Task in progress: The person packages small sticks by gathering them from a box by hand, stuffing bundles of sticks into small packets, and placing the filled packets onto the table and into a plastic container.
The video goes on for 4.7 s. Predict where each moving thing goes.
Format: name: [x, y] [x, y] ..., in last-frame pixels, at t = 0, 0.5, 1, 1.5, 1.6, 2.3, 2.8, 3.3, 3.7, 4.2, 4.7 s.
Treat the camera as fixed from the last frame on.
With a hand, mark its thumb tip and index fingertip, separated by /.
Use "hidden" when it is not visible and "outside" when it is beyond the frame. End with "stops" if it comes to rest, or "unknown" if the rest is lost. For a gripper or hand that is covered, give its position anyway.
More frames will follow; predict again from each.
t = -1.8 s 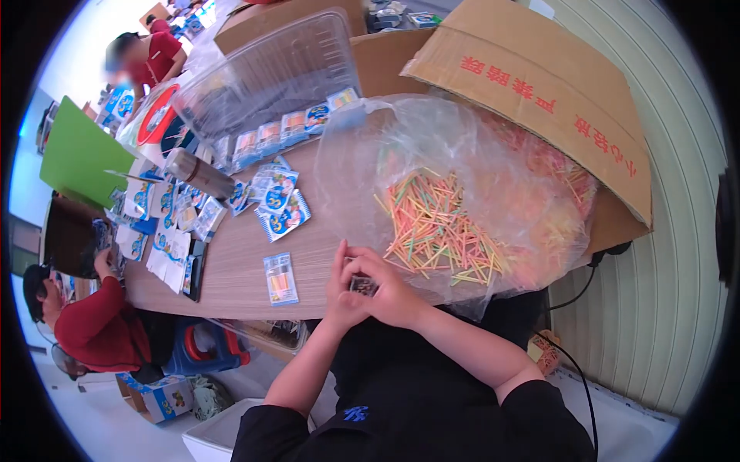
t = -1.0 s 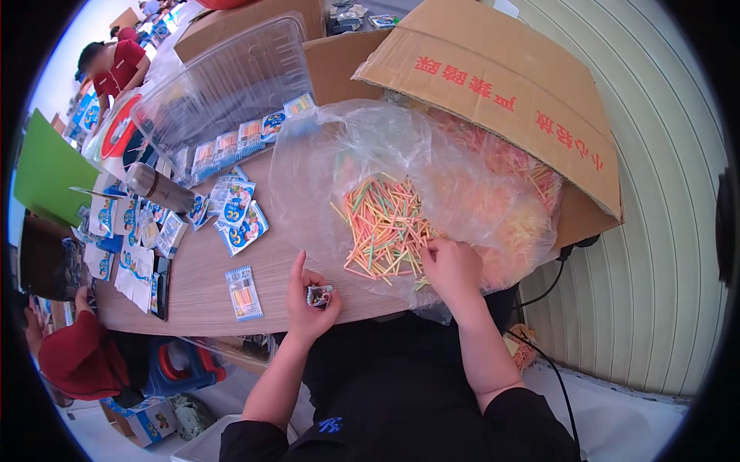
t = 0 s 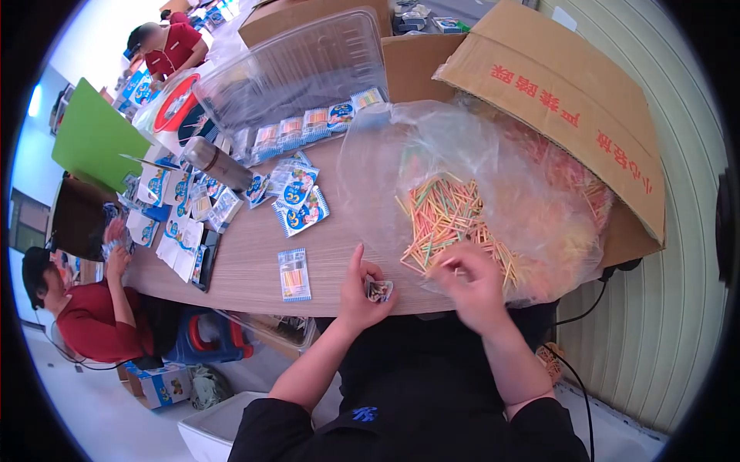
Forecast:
blue and white packet: [378, 290] [372, 291] [378, 297] [399, 294] [398, 305] [394, 311] [371, 275] [377, 293] [379, 309] [384, 311] [387, 312]
few colored sticks: [451, 268] [366, 289] [376, 311] hidden hidden hidden hidden hidden hidden hidden hidden
left hand: [390, 284]/[357, 244] [393, 287]/[350, 247] [398, 295]/[371, 261] [392, 304]/[394, 277] [399, 305]/[404, 282] [403, 312]/[409, 297] [375, 273]/[377, 267] [379, 296]/[383, 279] [386, 309]/[390, 290] [392, 313]/[389, 280] [390, 316]/[394, 301]
right hand: [432, 271]/[438, 265] [380, 302]/[380, 281] [389, 307]/[393, 296] [419, 295]/[419, 287] [416, 298]/[414, 290] [412, 306]/[411, 294] outside [408, 306]/[411, 288] [398, 307]/[395, 284] [395, 308]/[394, 291] [392, 311]/[388, 298]

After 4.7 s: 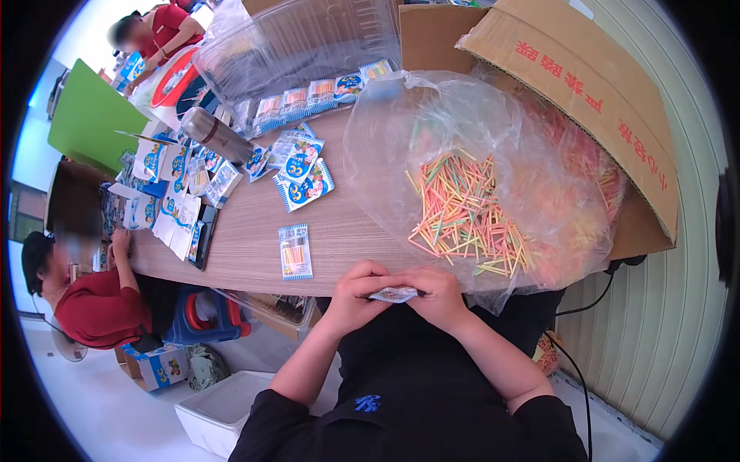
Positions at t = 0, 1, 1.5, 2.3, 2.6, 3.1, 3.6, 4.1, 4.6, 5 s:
blue and white packet: [393, 295] [282, 252] [294, 254] [297, 249] stops
blue and white packet: [301, 159] [301, 159] [301, 159] [301, 149] [295, 139] [419, 278] [440, 288] [438, 300] [444, 308] [439, 326]
left hand: [397, 299]/[402, 283] [290, 242]/[291, 240] [296, 235]/[290, 225] [298, 171]/[291, 160] [298, 156]/[293, 153] [418, 284]/[423, 270] [441, 293]/[443, 285] [434, 303]/[434, 296] [439, 337]/[459, 290] [433, 342]/[448, 311]
right hand: [398, 294]/[395, 280] [392, 298]/[395, 282] [394, 297]/[395, 284] [396, 293]/[395, 286] [398, 293]/[399, 286] [441, 279]/[443, 275] [465, 285]/[475, 277] [459, 309]/[469, 306] [454, 325]/[456, 316] [444, 353]/[441, 336]

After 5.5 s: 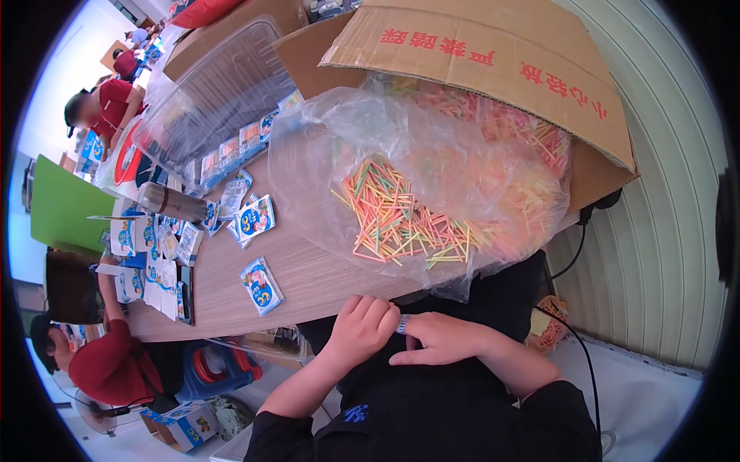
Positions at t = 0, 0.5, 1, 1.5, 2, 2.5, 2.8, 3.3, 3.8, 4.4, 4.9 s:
blue and white packet: [402, 325] [388, 321] [363, 293] [361, 289] [362, 289] [362, 289] [363, 288] [362, 287] [352, 282] [340, 276] [322, 194]
bundle of colored sticks: hidden hidden hidden hidden hidden hidden hidden hidden [407, 172] [403, 175] [391, 195]
left hand: [388, 323]/[393, 309] [383, 313]/[382, 305] [374, 289]/[365, 289] [370, 279]/[361, 278] stops
right hand: [397, 364]/[405, 346] [390, 351]/[391, 327] [404, 286]/[399, 262] [394, 198]/[418, 195] [392, 201]/[417, 200] [407, 208]/[414, 205] [407, 201]/[415, 196] [399, 203]/[409, 187] [402, 194]/[407, 187] [391, 177]/[393, 194] [378, 201]/[380, 220]

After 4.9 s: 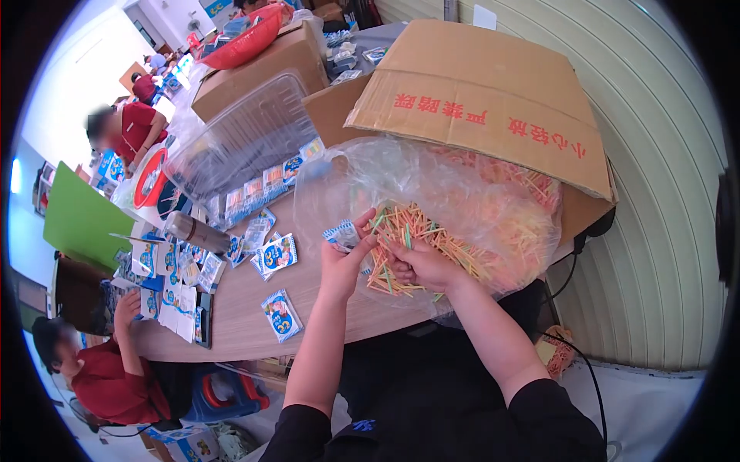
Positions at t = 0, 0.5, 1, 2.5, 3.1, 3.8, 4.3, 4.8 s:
blue and white packet: [342, 236] [355, 237] [372, 238] [380, 281] [392, 302] [397, 323] [320, 319] [347, 312]
bundle of colored sticks: [400, 237] [400, 239] [402, 246] [400, 261] [403, 259] [406, 265] [422, 290] [421, 309]
left hand: [375, 238]/[372, 235] [379, 243]/[379, 231] [389, 252]/[394, 239] [397, 279]/[387, 274] [404, 295]/[385, 289] [403, 310]/[389, 304] [365, 311]/[345, 314] [362, 307]/[347, 292]
right hand: [389, 242]/[390, 258] [387, 240]/[380, 252] [381, 250]/[386, 261] [391, 230]/[374, 245] [381, 259]/[382, 253] [384, 261]/[393, 266] [390, 272]/[412, 288] [386, 286]/[416, 307]

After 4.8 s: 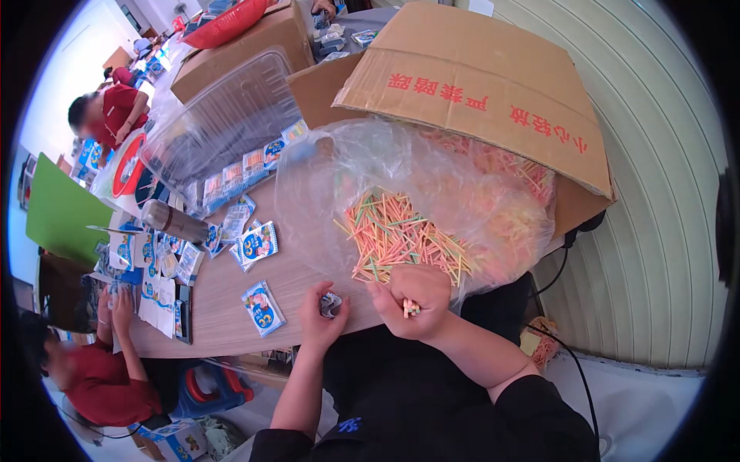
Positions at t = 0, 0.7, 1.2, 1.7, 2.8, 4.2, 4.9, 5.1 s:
bundle of colored sticks: [410, 307] [420, 309] [423, 310] [423, 310] [356, 285] [343, 290] hidden hidden
right hand: [373, 282]/[405, 305] [384, 283]/[416, 306] [385, 283]/[417, 306] [385, 283]/[417, 306] [347, 250]/[332, 251] [330, 255]/[335, 281] [366, 277]/[376, 259] [401, 243]/[413, 233]

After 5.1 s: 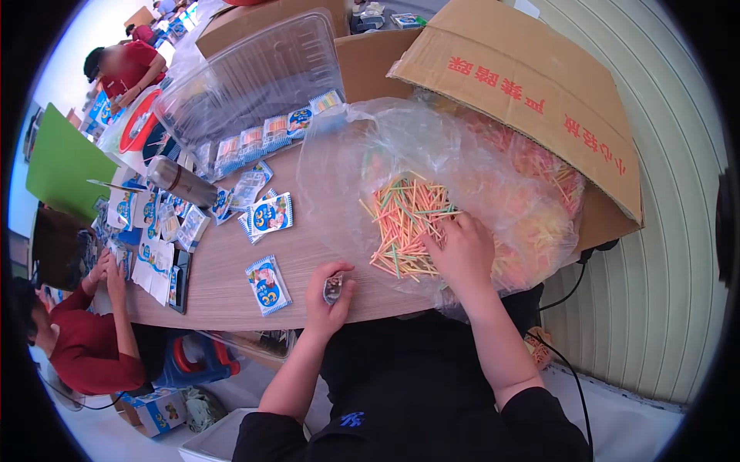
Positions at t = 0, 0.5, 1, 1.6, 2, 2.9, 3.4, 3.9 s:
blue and white packet: [333, 288] [339, 285] [345, 287] [341, 289] [343, 298] [333, 307] [322, 302] [257, 282]
few colored sticks: hidden hidden [357, 277] [338, 288] hidden hidden hidden hidden
left hand: [351, 281]/[347, 267] [354, 276]/[347, 258] [359, 283]/[353, 264] [358, 287]/[352, 271] [355, 298]/[355, 277] [347, 311]/[346, 294] [332, 298]/[331, 290] [259, 262]/[248, 248]
right hand: [428, 236]/[441, 227] [407, 216]/[418, 212] [359, 277]/[363, 272] [340, 296]/[337, 280] [359, 302]/[351, 289] [365, 315]/[360, 299] [364, 314]/[362, 299] [364, 313]/[367, 303]

